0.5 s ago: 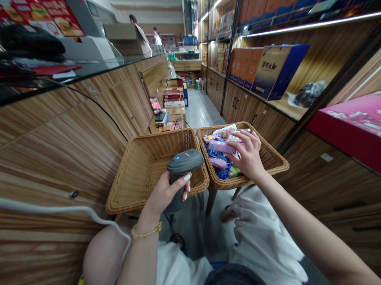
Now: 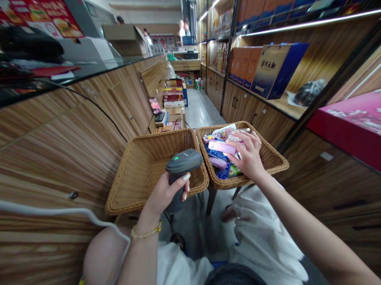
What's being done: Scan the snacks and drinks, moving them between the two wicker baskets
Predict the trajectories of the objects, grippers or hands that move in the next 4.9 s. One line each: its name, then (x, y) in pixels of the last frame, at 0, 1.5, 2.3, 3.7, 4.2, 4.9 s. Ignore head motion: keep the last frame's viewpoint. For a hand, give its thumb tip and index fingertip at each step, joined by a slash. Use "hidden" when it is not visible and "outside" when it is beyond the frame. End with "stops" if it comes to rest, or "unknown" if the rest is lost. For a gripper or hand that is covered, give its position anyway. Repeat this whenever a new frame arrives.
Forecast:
purple candy pack: (222, 147) (148, 179) stops
purple candy pack: (218, 163) (223, 150) (219, 147) hidden hidden hidden

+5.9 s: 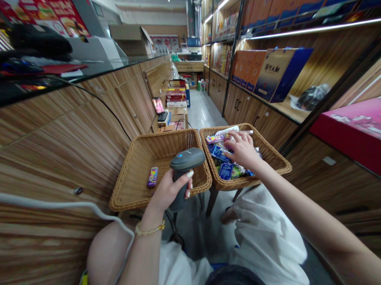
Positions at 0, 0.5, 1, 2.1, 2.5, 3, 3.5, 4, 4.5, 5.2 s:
blue gum pack: (218, 153) (221, 154) (223, 152) (213, 146) (157, 185) stops
clear tube of pink candy: hidden hidden hidden hidden (244, 138) (240, 138) (231, 144) (221, 146) (217, 147) hidden
left hand: (194, 173)/(192, 179) (194, 174)/(192, 178) (194, 174)/(191, 180) (195, 174)/(193, 180) (194, 174)/(191, 181) (195, 178)/(198, 182) (195, 178)/(196, 185) stops
right hand: (223, 151)/(224, 146) (224, 159)/(223, 150) (229, 154)/(227, 150) (216, 149)/(216, 144) (208, 148)/(206, 142) (244, 139)/(247, 137) (235, 145)/(234, 140) (228, 149)/(225, 147) (221, 150)/(219, 146) (234, 143)/(238, 132)

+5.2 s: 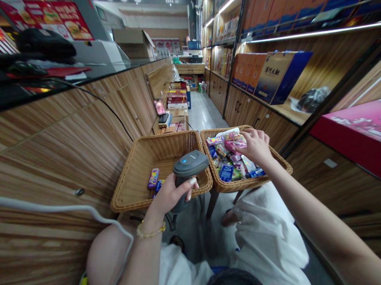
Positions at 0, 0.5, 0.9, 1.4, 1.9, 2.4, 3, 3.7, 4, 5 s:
bright pink candy box: (235, 145) (236, 146) (236, 144) (233, 146) (223, 149) (223, 148) (195, 149) hidden hidden hidden
purple candy pack: (214, 141) (214, 141) (214, 141) (214, 141) (214, 141) (214, 141) (214, 141) (214, 141) (214, 142) (219, 148)
right hand: (235, 145)/(239, 134) (233, 150)/(247, 147) (238, 151)/(242, 137) (241, 151)/(239, 146) (236, 153)/(232, 145) (237, 154)/(230, 143) (216, 143)/(208, 133) (217, 138)/(216, 132) (217, 141)/(218, 138) (231, 150)/(226, 149)

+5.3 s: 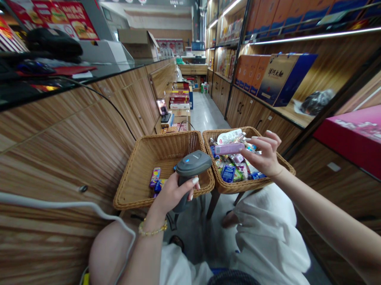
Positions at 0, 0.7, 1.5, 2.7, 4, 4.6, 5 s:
purple candy pack: (229, 148) (212, 149) (200, 180) stops
clear tube of colorful candy: hidden hidden (236, 142) (229, 142) (220, 146) (192, 145) hidden
right hand: (242, 151)/(239, 152) (220, 150)/(215, 146) (249, 141)/(244, 136) (238, 141)/(239, 140) (232, 143)/(233, 150) (223, 140)/(223, 139) (218, 142)/(212, 145)

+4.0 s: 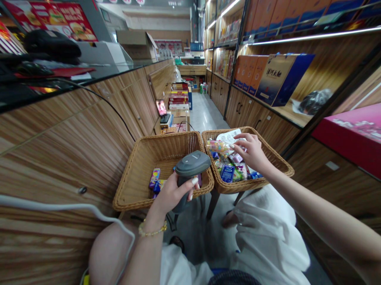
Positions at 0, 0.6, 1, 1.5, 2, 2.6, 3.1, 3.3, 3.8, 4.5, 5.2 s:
clear tube of colorful candy: (219, 146) (191, 145) hidden hidden hidden hidden hidden hidden hidden hidden hidden
clear tube of colorful candy: (220, 150) (220, 150) (220, 150) (221, 147) (229, 149) (227, 150) (227, 147) (228, 146) (204, 142) hidden hidden
right hand: (231, 144)/(231, 150) (222, 141)/(222, 139) (217, 142)/(211, 145) (219, 138)/(214, 143) (241, 145)/(236, 146) (243, 143)/(242, 145) (248, 139)/(246, 142) (246, 138)/(244, 140) (225, 132)/(219, 124) (226, 147)/(218, 135) (231, 126)/(237, 117)

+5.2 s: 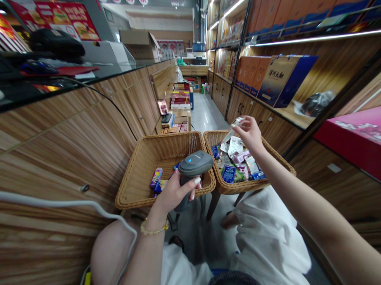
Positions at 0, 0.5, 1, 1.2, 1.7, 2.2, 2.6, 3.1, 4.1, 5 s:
flat white oval snack pack: (233, 131) (221, 143) (225, 144) (226, 144) (174, 161) stops
flat white oval snack pack: (235, 146) hidden hidden hidden hidden (235, 145) (232, 143) (228, 144) (225, 145) (228, 141)
right hand: (233, 126)/(240, 118) (236, 142)/(226, 145) (240, 146)/(229, 147) (240, 146)/(226, 149) (227, 135)/(219, 142) (236, 143)/(242, 141) (223, 149)/(232, 139) (225, 156)/(232, 144) (231, 156)/(233, 137) (234, 152)/(239, 130)

